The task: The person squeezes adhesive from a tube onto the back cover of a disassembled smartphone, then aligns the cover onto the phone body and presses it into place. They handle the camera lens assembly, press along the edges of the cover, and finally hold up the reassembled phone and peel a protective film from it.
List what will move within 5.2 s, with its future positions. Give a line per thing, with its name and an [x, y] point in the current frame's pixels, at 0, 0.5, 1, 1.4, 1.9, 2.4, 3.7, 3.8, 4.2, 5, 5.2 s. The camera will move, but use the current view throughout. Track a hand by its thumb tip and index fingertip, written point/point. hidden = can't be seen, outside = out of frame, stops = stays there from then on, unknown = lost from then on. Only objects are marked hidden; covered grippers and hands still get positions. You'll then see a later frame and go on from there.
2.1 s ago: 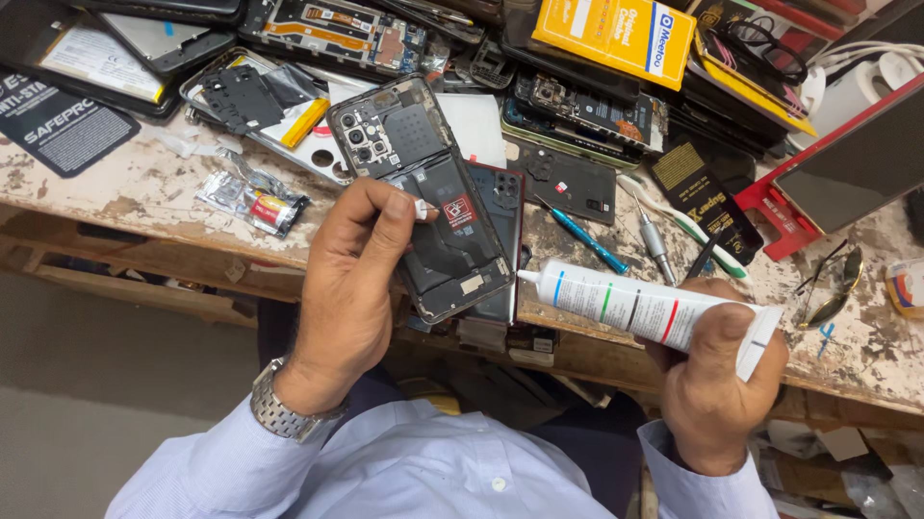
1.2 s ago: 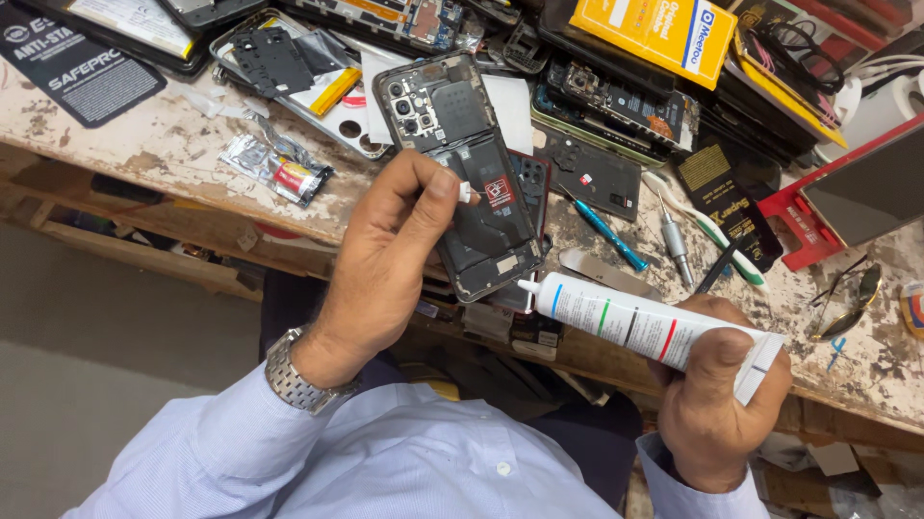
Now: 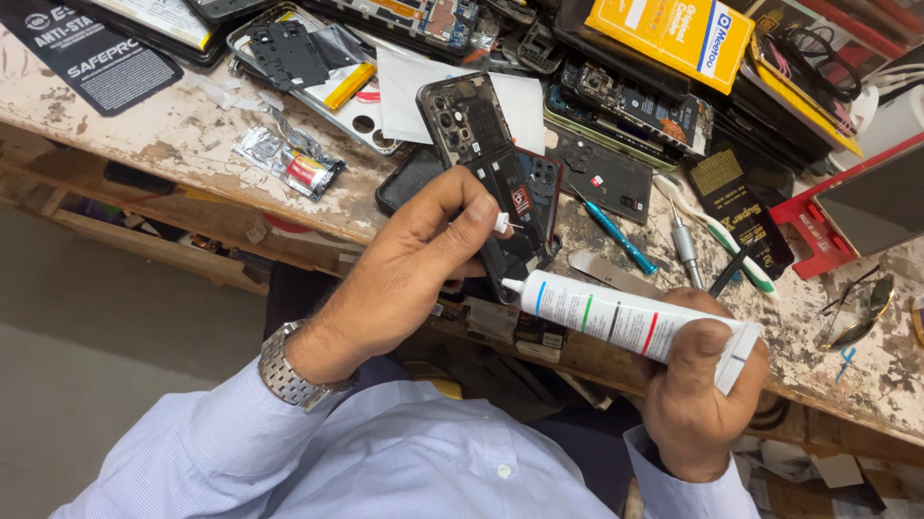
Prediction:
opened smartphone body: [485, 179] [493, 194] [502, 212] [510, 224] [516, 234] [524, 279] [525, 274] [524, 271] [498, 229] [490, 199] [490, 200]
white adhesive tube: [632, 323] [630, 312] [631, 306] [632, 301] [624, 296] [629, 285] [655, 224] [658, 221] [698, 259] [665, 294] [664, 294]
small white pin cap: [502, 223] [503, 243] [503, 256] [505, 279] [511, 319] [518, 334] [515, 338] [513, 338] [500, 268] [496, 249] [496, 250]
left hand: [483, 205]/[494, 233] [482, 222]/[496, 252] [483, 232]/[495, 264] [487, 255]/[491, 287] [498, 297]/[501, 326] [506, 312]/[507, 339] [500, 316]/[503, 341] [496, 318]/[501, 343] [487, 265]/[485, 281] [497, 257]/[501, 261] [499, 257]/[502, 264]
right hand: [712, 329]/[648, 323] [716, 317]/[646, 314] [717, 316]/[643, 304] [718, 311]/[645, 301] [712, 309]/[635, 299] [729, 294]/[642, 298] [753, 224]/[669, 239] [757, 224]/[670, 238] [827, 264]/[722, 255] [797, 295]/[678, 288] [796, 294]/[677, 288]

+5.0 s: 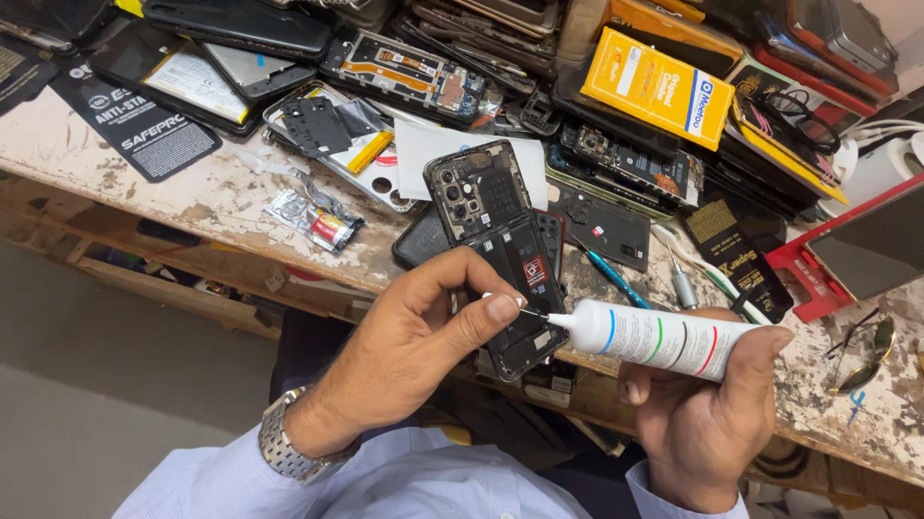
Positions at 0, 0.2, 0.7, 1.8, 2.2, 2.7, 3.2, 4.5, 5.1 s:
opened smartphone body: [500, 255] [499, 255] [499, 253] [370, 217] [363, 263] [326, 245] [398, 236] [529, 285] [529, 261]
white adhesive tube: [667, 340] [667, 340] [663, 339] outside outside hidden hidden hidden hidden
small white pin cap: [505, 301] [505, 301] [504, 300] outside outside hidden hidden hidden hidden
dark phone back cover: [550, 242] [550, 242] [550, 242] [550, 242] [550, 242] [550, 242] [526, 272] [491, 363] [490, 364]
left hand: [507, 309]/[510, 312] [508, 309]/[511, 314] [510, 309]/[512, 309] [348, 252]/[365, 214] [349, 288]/[357, 249] [327, 270]/[230, 155] [404, 265]/[360, 162] [447, 361]/[529, 310] [447, 356]/[503, 320]
right hand: [792, 341]/[680, 335] [791, 341]/[678, 335] [781, 329]/[672, 325] outside outside [421, 10]/outside [540, 298]/[577, 252] [531, 383]/[551, 360] [501, 325]/[506, 295]

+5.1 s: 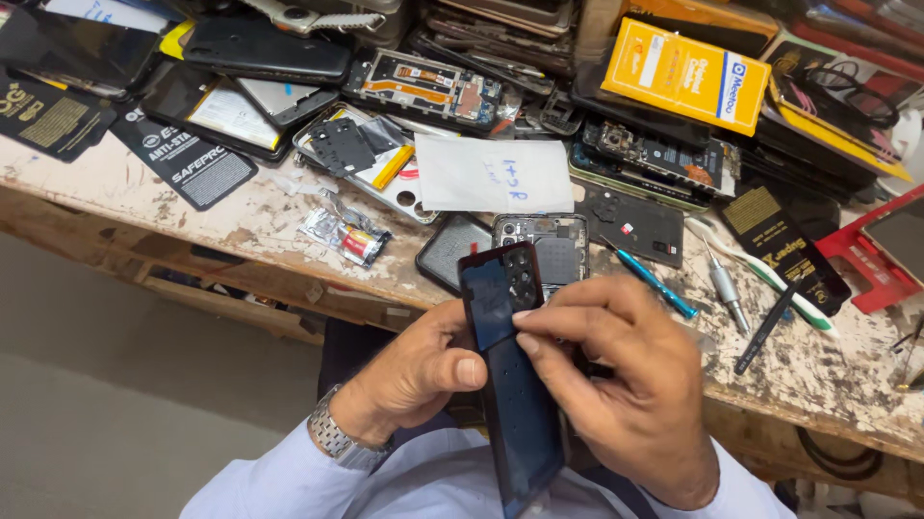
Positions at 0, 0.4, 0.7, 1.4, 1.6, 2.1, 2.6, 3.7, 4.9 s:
opened smartphone body: [552, 267] [555, 261] [565, 254] [592, 246] [592, 247] [591, 300] [591, 398] [538, 263] [497, 216]
dark phone back cover: [513, 375] [518, 379] [521, 372] [538, 367] [539, 368] [542, 372] [540, 378] [498, 328] [476, 291]
left hand: [473, 366]/[531, 325] [480, 375]/[538, 325] [485, 372]/[543, 318] [501, 367]/[553, 316] [502, 370]/[550, 317] [501, 368]/[550, 321] [505, 364]/[552, 321] [441, 299]/[530, 264] [437, 285]/[505, 223]
right hand: [525, 333]/[527, 304] [527, 334]/[528, 302] [528, 334]/[530, 289] [541, 327]/[544, 287] [541, 329]/[544, 293] [552, 313]/[557, 272] [516, 266]/[524, 244] [673, 459]/[683, 443] [721, 218]/[743, 173]

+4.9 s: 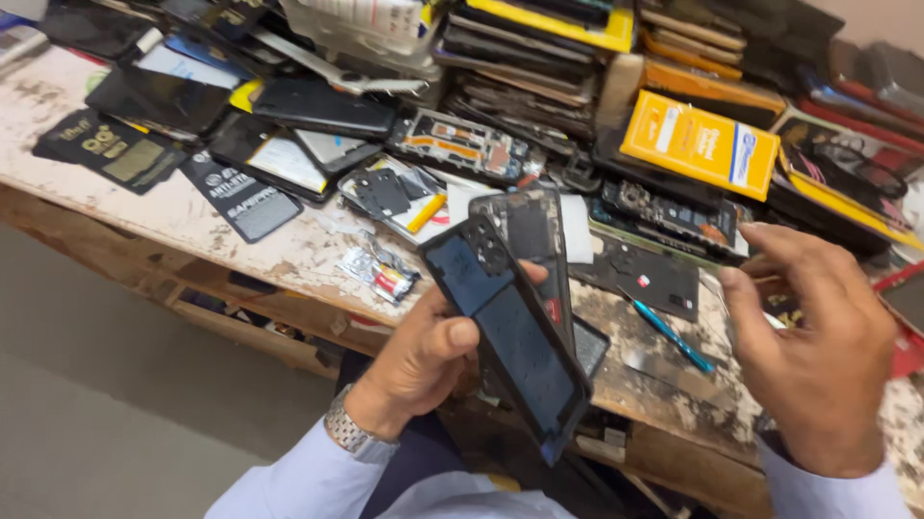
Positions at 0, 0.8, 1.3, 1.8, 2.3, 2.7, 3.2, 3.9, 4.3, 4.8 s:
opened smartphone body: [531, 267] [572, 315] [586, 343] [561, 333] [550, 309] stops
dark phone back cover: [508, 332] [525, 359] [520, 361] [463, 360] [459, 304] [539, 361] [560, 406] [569, 408] hidden hidden
left hand: [469, 324]/[529, 270] [503, 332]/[549, 306] [490, 332]/[557, 318] [432, 330]/[498, 303] [410, 296]/[494, 238] [520, 391]/[545, 291] [546, 331]/[634, 414] [555, 350]/[619, 406] [637, 399]/[670, 382] outside/[766, 408]
right hand: [734, 277]/[753, 237] [616, 377]/[641, 306] [555, 423]/[603, 307] [560, 412]/[603, 330] [594, 393]/[612, 342] [665, 376]/[684, 315] [650, 379]/[663, 362] [639, 375]/[644, 358] [693, 383]/[716, 360] [832, 409]/[846, 354]

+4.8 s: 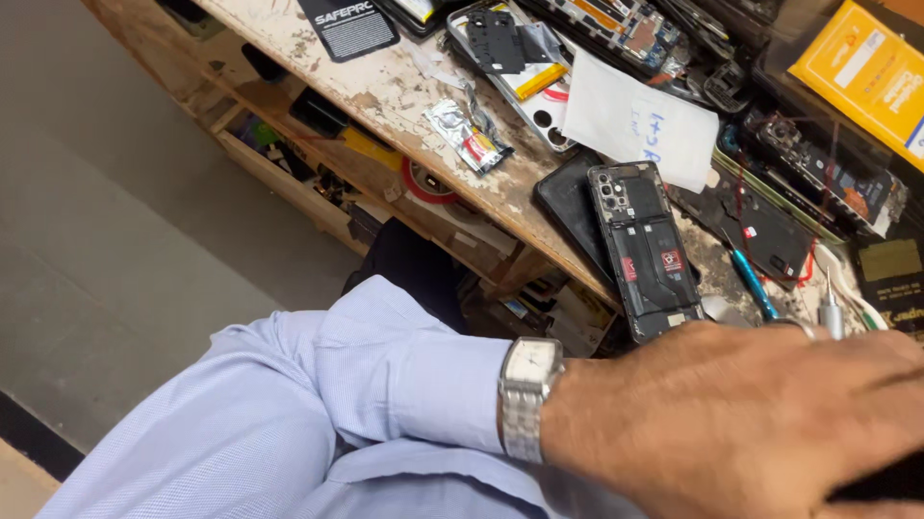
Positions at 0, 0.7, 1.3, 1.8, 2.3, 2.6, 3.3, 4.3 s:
dark phone back cover: hidden [699, 362] [681, 363] [669, 365] [670, 364] [677, 348] [681, 302] [675, 329]
left hand: [898, 515]/[919, 394] [678, 266]/[761, 358] [667, 264]/[753, 343] [650, 260]/[742, 345] [649, 262]/[745, 335] [674, 234]/[789, 316] [647, 169]/[781, 215] [637, 238]/[726, 298]
right hand: outside [785, 334]/[862, 324] [768, 330]/[803, 313] [746, 335]/[767, 327] [754, 331]/[796, 315] [786, 326]/[830, 303] [764, 351]/[798, 322] [773, 281]/[808, 257]

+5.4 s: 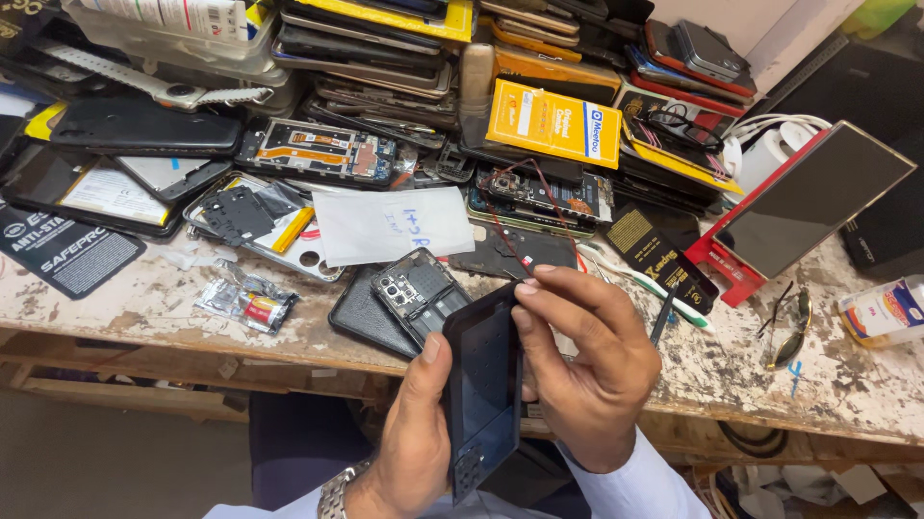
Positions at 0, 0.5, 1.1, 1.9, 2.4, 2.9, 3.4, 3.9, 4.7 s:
dark phone back cover: [484, 389] [488, 389] [499, 372] [489, 370] [488, 368] [489, 375] [497, 367] [487, 380] [485, 379]
left hand: [429, 338]/[522, 349] [450, 352]/[520, 313] [479, 383]/[524, 304] [464, 365]/[511, 291] [460, 366]/[509, 290] [468, 374]/[512, 299] [482, 398]/[513, 306] [460, 383]/[506, 303] [464, 387]/[504, 304]
right hand: [519, 311]/[528, 291] [527, 311]/[535, 294] [531, 305]/[542, 314] [516, 308]/[530, 301] [514, 311]/[531, 293] [516, 314]/[531, 298] [528, 316]/[537, 312] [517, 315]/[533, 304] [514, 317]/[526, 305]

